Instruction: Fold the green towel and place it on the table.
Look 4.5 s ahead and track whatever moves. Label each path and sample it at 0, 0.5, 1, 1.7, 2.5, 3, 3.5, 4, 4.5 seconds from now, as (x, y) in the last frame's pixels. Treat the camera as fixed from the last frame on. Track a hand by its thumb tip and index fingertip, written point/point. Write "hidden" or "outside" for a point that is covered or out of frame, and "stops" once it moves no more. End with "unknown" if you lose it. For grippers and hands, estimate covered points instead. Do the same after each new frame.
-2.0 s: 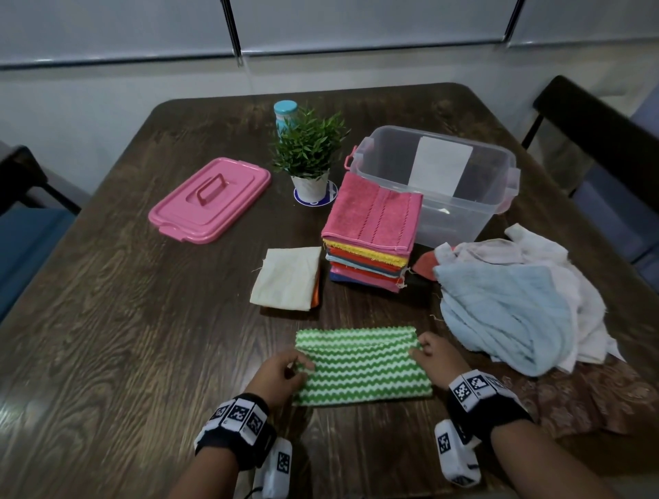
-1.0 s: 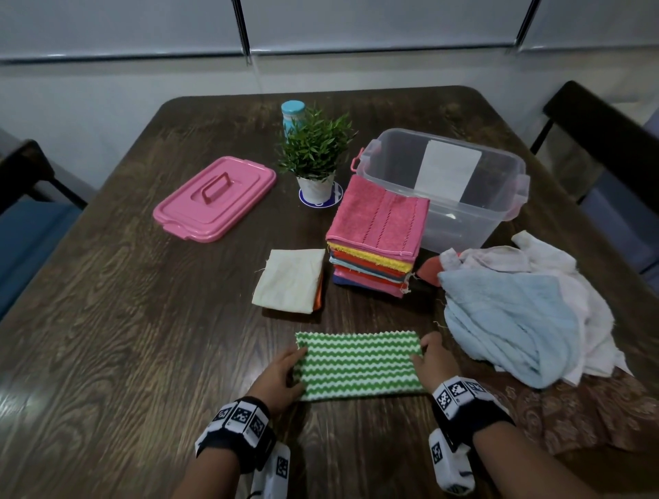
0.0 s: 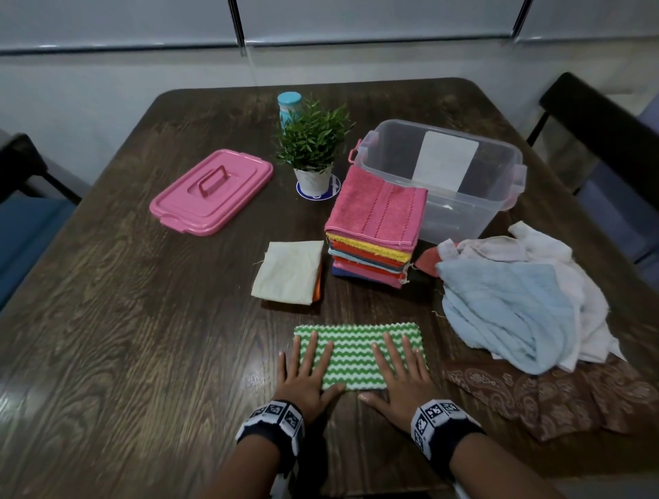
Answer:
green and white zigzag towel: (357, 356) (357, 356) (342, 354) (372, 350) (380, 354) (371, 355) (360, 324) (286, 267) (289, 271)
left hand: (344, 382)/(331, 338) (319, 362)/(296, 341) (297, 359)/(288, 346) (382, 347)/(384, 346) (371, 375)/(361, 328) (370, 365)/(351, 328) (351, 323)/(344, 316) (273, 271)/(269, 269) (295, 290)/(278, 257)
right hand: (361, 396)/(380, 367) (373, 379)/(384, 339) (369, 380)/(373, 338) (368, 323)/(370, 328) (395, 347)/(399, 312) (365, 367)/(379, 331) (408, 337)/(409, 320) (404, 347)/(408, 319) (427, 322)/(427, 311)

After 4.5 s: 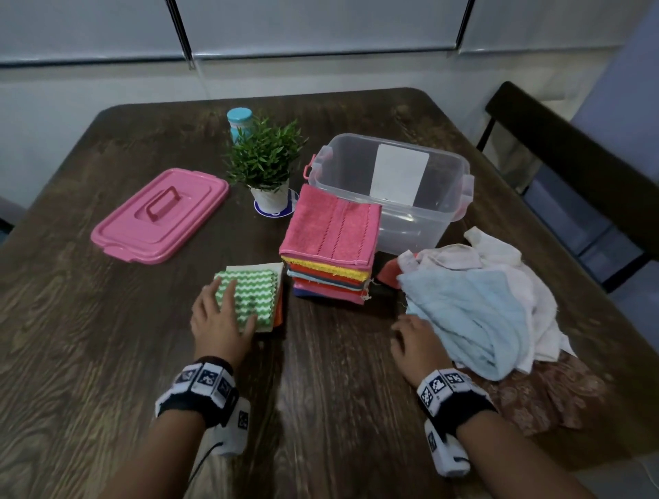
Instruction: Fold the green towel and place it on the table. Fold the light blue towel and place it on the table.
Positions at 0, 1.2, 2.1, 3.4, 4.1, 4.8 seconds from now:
light blue towel: (466, 320) (388, 288) (294, 291) (303, 385) (294, 395) (297, 395)
left hand: (253, 318)/(233, 284) (406, 257)/(395, 245) (200, 220)/(212, 204) (192, 414)/(200, 401) (151, 418)/(148, 404) (186, 418)/(167, 423)
right hand: (391, 338)/(391, 326) (401, 227)/(410, 222) (345, 305)/(347, 289) (410, 368)/(411, 374) (386, 358)/(392, 363) (383, 380)/(392, 382)

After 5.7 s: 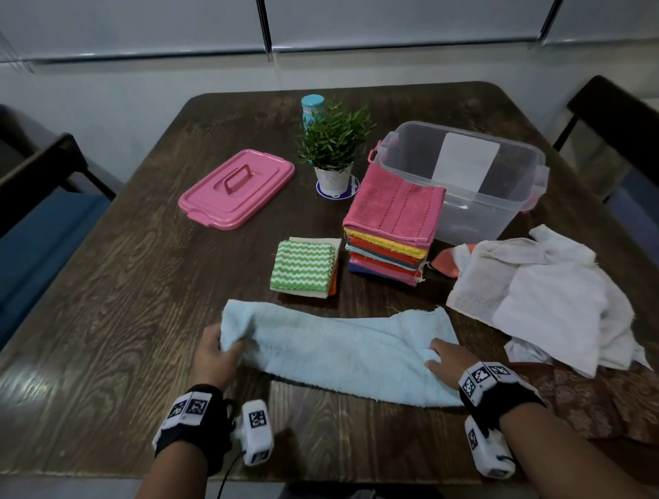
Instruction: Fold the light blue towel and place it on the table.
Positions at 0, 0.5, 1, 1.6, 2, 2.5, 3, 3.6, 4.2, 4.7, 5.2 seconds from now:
left hand: (247, 338)/(236, 327) (255, 328)/(256, 324) (246, 359)/(224, 355) (216, 358)/(213, 360) (225, 353)/(219, 361) (222, 353)/(216, 354) (215, 350)/(211, 362) (223, 339)/(216, 340) (220, 340)/(227, 320) (227, 340)/(227, 315) (347, 347)/(345, 323)
right hand: (425, 356)/(431, 350) (425, 355)/(431, 347) (425, 356)/(431, 349) (438, 367)/(452, 361) (430, 352)/(441, 346) (432, 334)/(451, 348) (447, 339)/(457, 346) (451, 336)/(461, 337) (457, 334)/(450, 330) (453, 336)/(450, 325) (366, 354)/(362, 339)

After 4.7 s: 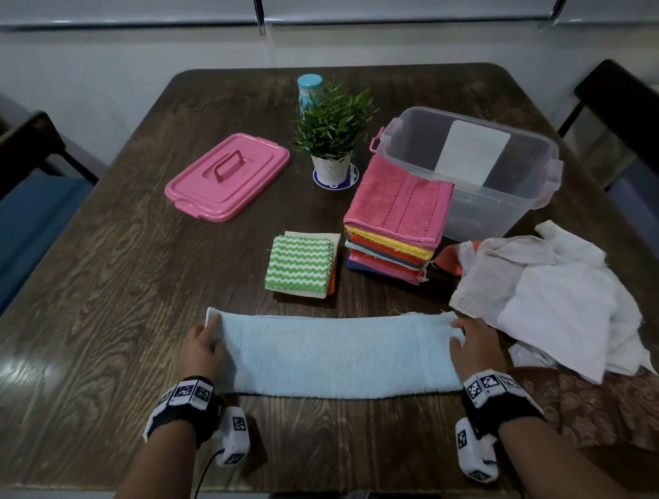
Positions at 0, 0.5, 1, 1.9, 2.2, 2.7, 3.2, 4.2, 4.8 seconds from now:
light blue towel: (336, 355) (339, 355) (336, 357) (333, 357) (334, 357) (333, 358) (373, 358) (397, 351) (402, 353)
left hand: (219, 343)/(219, 315) (347, 352)/(345, 325) (289, 363)/(273, 328) (227, 356)/(195, 352) (226, 354)/(210, 356) (216, 323)/(214, 328) (355, 334)/(359, 321) (386, 387)/(373, 328) (370, 405)/(357, 351)
right hand: (456, 339)/(453, 327) (366, 358)/(362, 341) (388, 370)/(400, 340) (410, 366)/(424, 326) (412, 363)/(427, 325) (400, 358)/(421, 322) (348, 311)/(335, 327) (437, 327)/(446, 317) (456, 339)/(465, 337)

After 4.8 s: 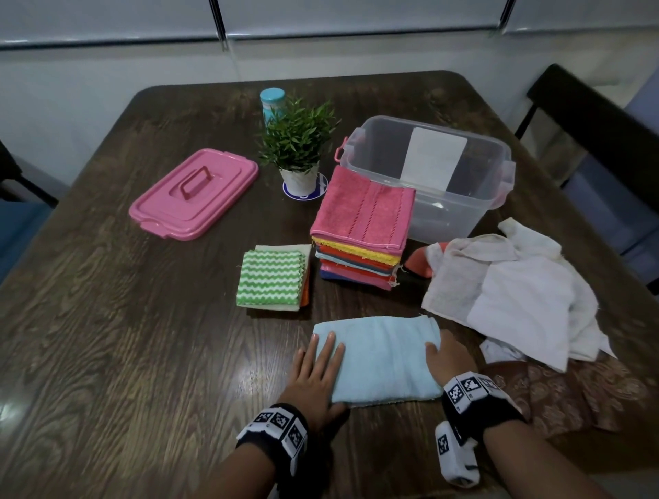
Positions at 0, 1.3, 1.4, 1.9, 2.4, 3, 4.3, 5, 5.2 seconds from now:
light blue towel: (379, 359) (327, 365) (323, 362) (353, 363) (361, 359) (368, 361) (362, 362) (362, 368) (354, 347)
left hand: (349, 415)/(335, 361) (278, 357)/(267, 356) (281, 350)/(267, 342) (346, 343)/(353, 327) (349, 370)/(346, 330) (366, 384)/(359, 335) (355, 391)/(349, 332) (349, 370)/(340, 346) (339, 351)/(333, 328)
right hand: (429, 341)/(438, 337) (348, 383)/(362, 334) (351, 361)/(362, 324) (341, 315)/(328, 334) (375, 337)/(373, 342) (387, 345)/(393, 342) (359, 366)/(377, 337) (370, 355)/(386, 349) (365, 335)/(378, 326)

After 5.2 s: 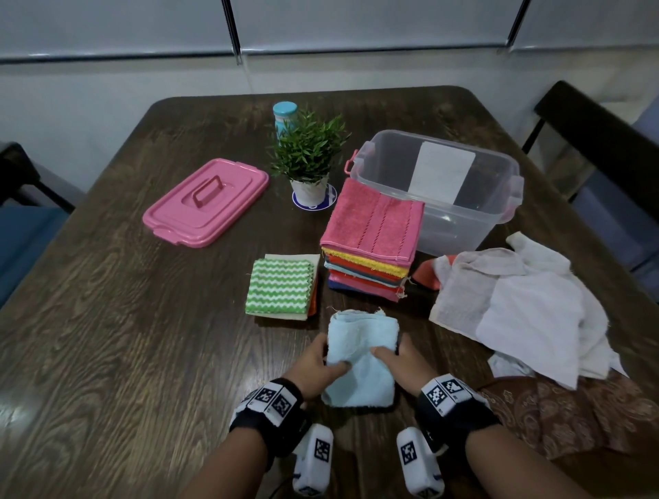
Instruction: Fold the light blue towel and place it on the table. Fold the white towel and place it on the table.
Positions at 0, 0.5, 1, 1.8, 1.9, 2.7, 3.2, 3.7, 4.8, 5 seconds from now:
light blue towel: (361, 358) (285, 291) (284, 277) (280, 273) stops
white towel: (532, 323) (532, 323) (532, 323) (532, 323) (532, 323) (544, 301) (507, 323) (455, 335) (398, 360) (392, 354)
thin greyish-white cloth: (466, 289) (466, 289) (466, 289) (466, 289) (466, 289) (466, 289) (467, 302) (424, 299) (461, 306) (456, 302)
left hand: (347, 362)/(340, 339) (265, 284)/(258, 278) (266, 287)/(244, 265) (283, 303)/(286, 292) (306, 325)/(311, 316) (478, 342)/(479, 322) (513, 272)/(529, 249) (475, 212)/(466, 217) (386, 316)/(377, 318) (368, 308)/(361, 310)
right hand: (372, 346)/(386, 338) (300, 304)/(314, 272) (300, 287)/(306, 260) (328, 304)/(328, 293) (366, 311)/(366, 305) (516, 321)/(519, 316) (536, 270)/(536, 277) (450, 249)/(458, 222) (434, 342)/(435, 338) (436, 336)/(437, 338)

